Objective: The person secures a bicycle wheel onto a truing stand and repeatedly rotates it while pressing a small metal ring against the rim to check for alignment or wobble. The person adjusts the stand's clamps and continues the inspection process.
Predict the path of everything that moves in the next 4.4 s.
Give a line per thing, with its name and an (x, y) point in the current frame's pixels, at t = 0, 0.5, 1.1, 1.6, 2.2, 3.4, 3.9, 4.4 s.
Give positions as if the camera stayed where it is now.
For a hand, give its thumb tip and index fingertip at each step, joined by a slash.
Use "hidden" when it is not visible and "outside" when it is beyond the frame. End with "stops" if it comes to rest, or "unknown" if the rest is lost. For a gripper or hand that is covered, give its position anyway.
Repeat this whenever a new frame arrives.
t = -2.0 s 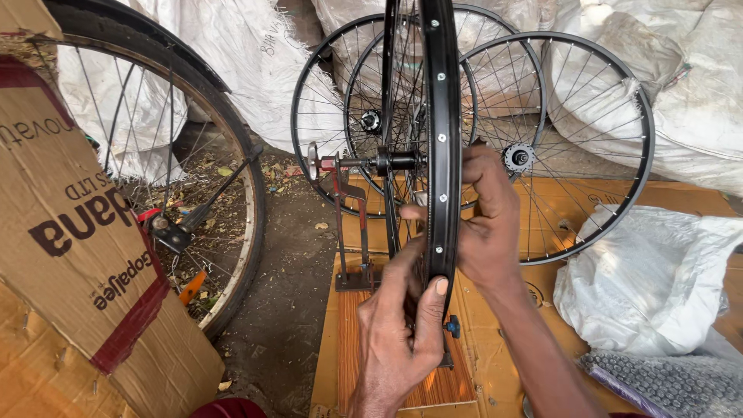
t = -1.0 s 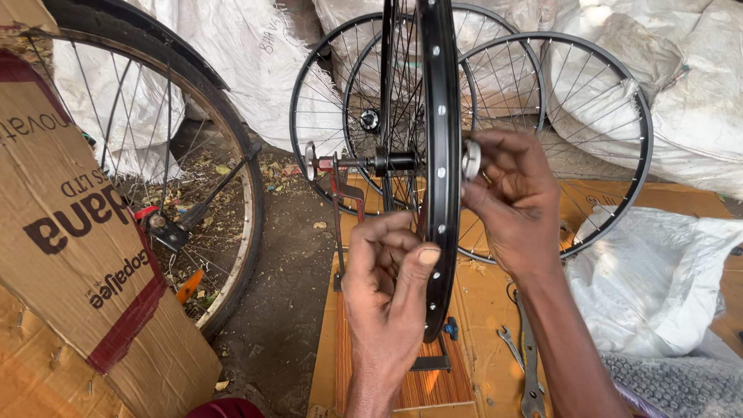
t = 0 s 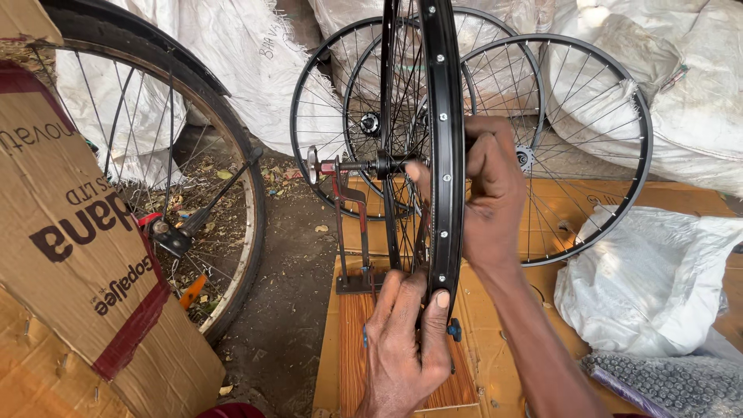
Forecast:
left hand: (437, 293)/(431, 277) (439, 286)/(434, 276) (438, 276)/(434, 261) (441, 284)/(436, 269) (442, 283)/(437, 271) (445, 272)/(440, 268) (447, 271)/(439, 278) (454, 229)/(404, 171)
right hand: (414, 167)/(467, 179) (421, 191)/(462, 193) (467, 138)/(423, 136) (418, 180)/(452, 163) (433, 191)/(466, 189) (413, 171)/(462, 176) (429, 193)/(472, 190) (474, 260)/(488, 255)

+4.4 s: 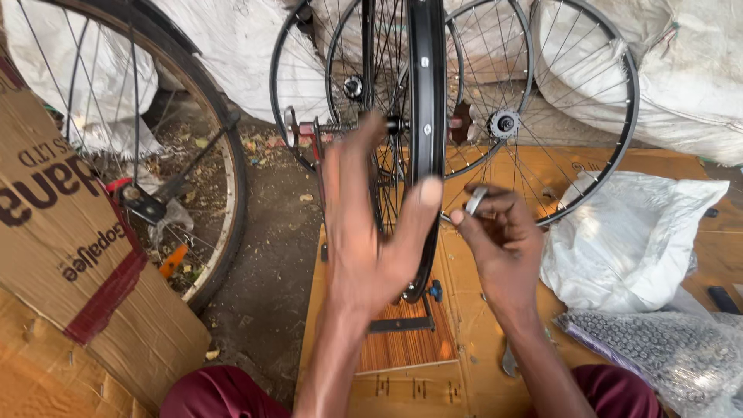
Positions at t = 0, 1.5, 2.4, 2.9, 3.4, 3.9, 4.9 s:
black spoked bicycle wheel: (409, 128) (415, 154) (399, 145) (399, 141) (396, 142) (405, 140) (383, 131)
small metal ring spoke key: (475, 201) (437, 358) (440, 355) (440, 355) (439, 354) (436, 357) (442, 350)
left hand: (430, 182)/(381, 124) (398, 138)/(392, 74) (425, 247)/(400, 249) (427, 241)/(409, 255) (427, 217)/(406, 226) (374, 240)/(382, 241) (383, 316)/(382, 288)
right hand: (455, 220)/(468, 215) (427, 371)/(441, 370) (431, 369)/(442, 364) (431, 369)/(442, 366) (430, 368)/(441, 364) (428, 371)/(438, 363) (431, 360)/(441, 357)

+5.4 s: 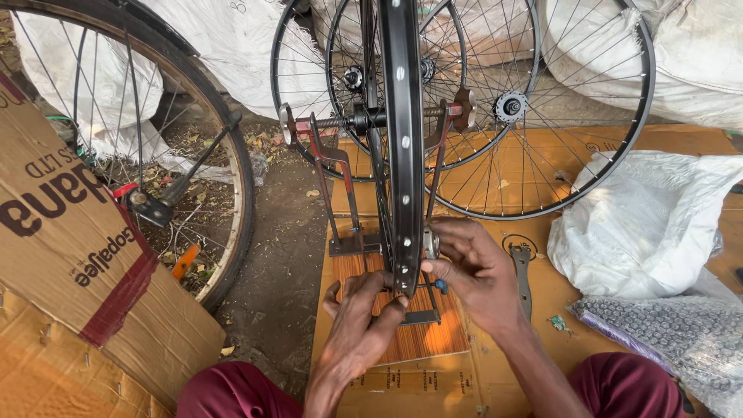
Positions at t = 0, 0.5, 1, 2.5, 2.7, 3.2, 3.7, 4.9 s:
black spoked bicycle wheel: (392, 121) (395, 110) (398, 110) (405, 112) (405, 111) (403, 113) stops
small metal ring spoke key: (430, 245) (392, 131) hidden hidden hidden hidden hidden hidden
left hand: (398, 311)/(397, 292) (412, 257)/(410, 240) (411, 244)/(410, 224) (410, 279)/(415, 277) (410, 276)/(413, 273) (409, 278)/(413, 275) (414, 247)/(394, 212) (410, 241)/(411, 228)
right hand: (429, 267)/(435, 230) (425, 134)/(397, 125) (374, 130)/(428, 134) (377, 86)/(431, 109) (399, 97)/(446, 105) (380, 131)/(428, 137) (419, 165)/(427, 118) (420, 143)/(447, 133)

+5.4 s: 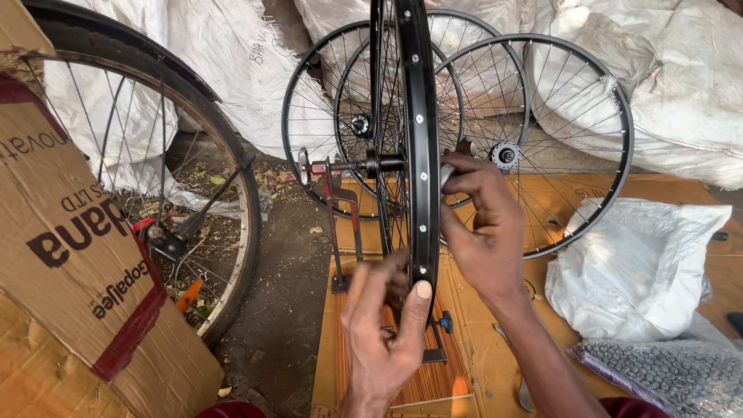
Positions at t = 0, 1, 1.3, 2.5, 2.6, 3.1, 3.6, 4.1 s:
black spoked bicycle wheel: (406, 163) (415, 177) (414, 182) (420, 172) (421, 172) (419, 172) (410, 185) (414, 176)
small metal ring spoke key: (446, 175) (456, 384) (451, 390) stops
left hand: (419, 283)/(403, 252) (333, 285)/(361, 276) (376, 263)/(380, 235) (350, 304)/(357, 347) (343, 305)/(362, 335) (313, 301)/(356, 337) (435, 189)/(417, 142) (363, 272)/(388, 285)
right hand: (431, 206)/(452, 198) (451, 398)/(457, 396) (444, 405)/(452, 400) stops

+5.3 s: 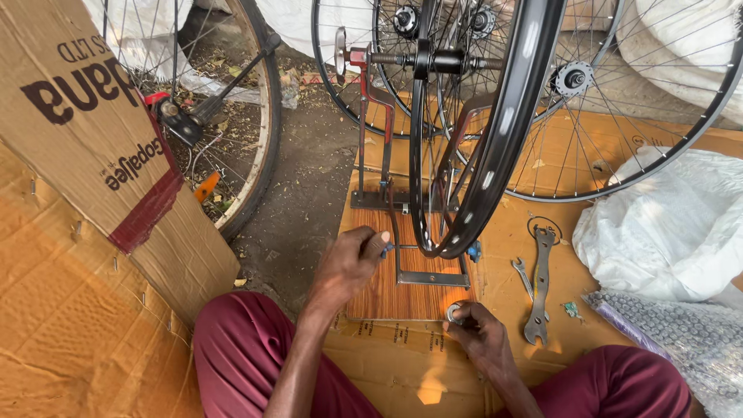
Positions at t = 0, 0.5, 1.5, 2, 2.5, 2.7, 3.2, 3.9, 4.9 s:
black spoked bicycle wheel: (478, 75) (479, 74) (481, 72) (480, 73) (478, 74) (482, 73) (480, 72) (485, 69) (457, 65)
small metal ring spoke key: (455, 312) (456, 312) (455, 312) (454, 314) (455, 313) (455, 313) (454, 313) (452, 313) (487, 180)
left hand: (383, 237)/(377, 258) (368, 209)/(373, 191) (400, 174)/(409, 161) (449, 168)/(477, 171) (439, 191)/(433, 198) (488, 199)/(455, 204) (487, 192)/(454, 220) (476, 167)/(457, 176) (424, 258)/(421, 211)
right hand: (447, 327)/(455, 320) (447, 326)/(455, 320) (447, 326)/(455, 320) (446, 326)/(455, 319) (446, 325)/(455, 318) (445, 325)/(453, 318) (446, 324)/(453, 317) (444, 323)/(450, 319) (480, 203)/(497, 158)

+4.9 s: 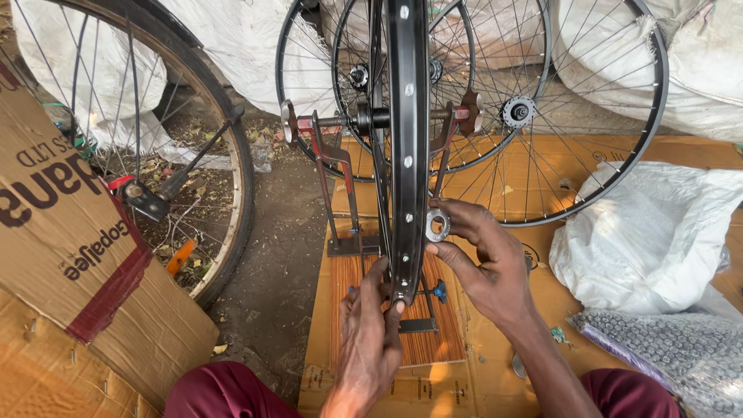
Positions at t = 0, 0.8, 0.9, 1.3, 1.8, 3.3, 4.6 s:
black spoked bicycle wheel: (396, 121) (408, 115) stops
small metal ring spoke key: (437, 224) (398, 111) (398, 111) hidden hidden hidden (401, 113)
left hand: (393, 305)/(383, 258) (407, 274)/(410, 275) (408, 276)/(412, 279) (409, 280)/(408, 291) (411, 274)/(412, 280) (414, 262)/(414, 259) (416, 259)/(418, 255)
right hand: (433, 246)/(442, 203) (402, 107)/(412, 76) (385, 117)/(425, 91) (409, 131)/(446, 124) (419, 123)/(438, 114) (417, 115)/(444, 112) (419, 108)/(401, 96)

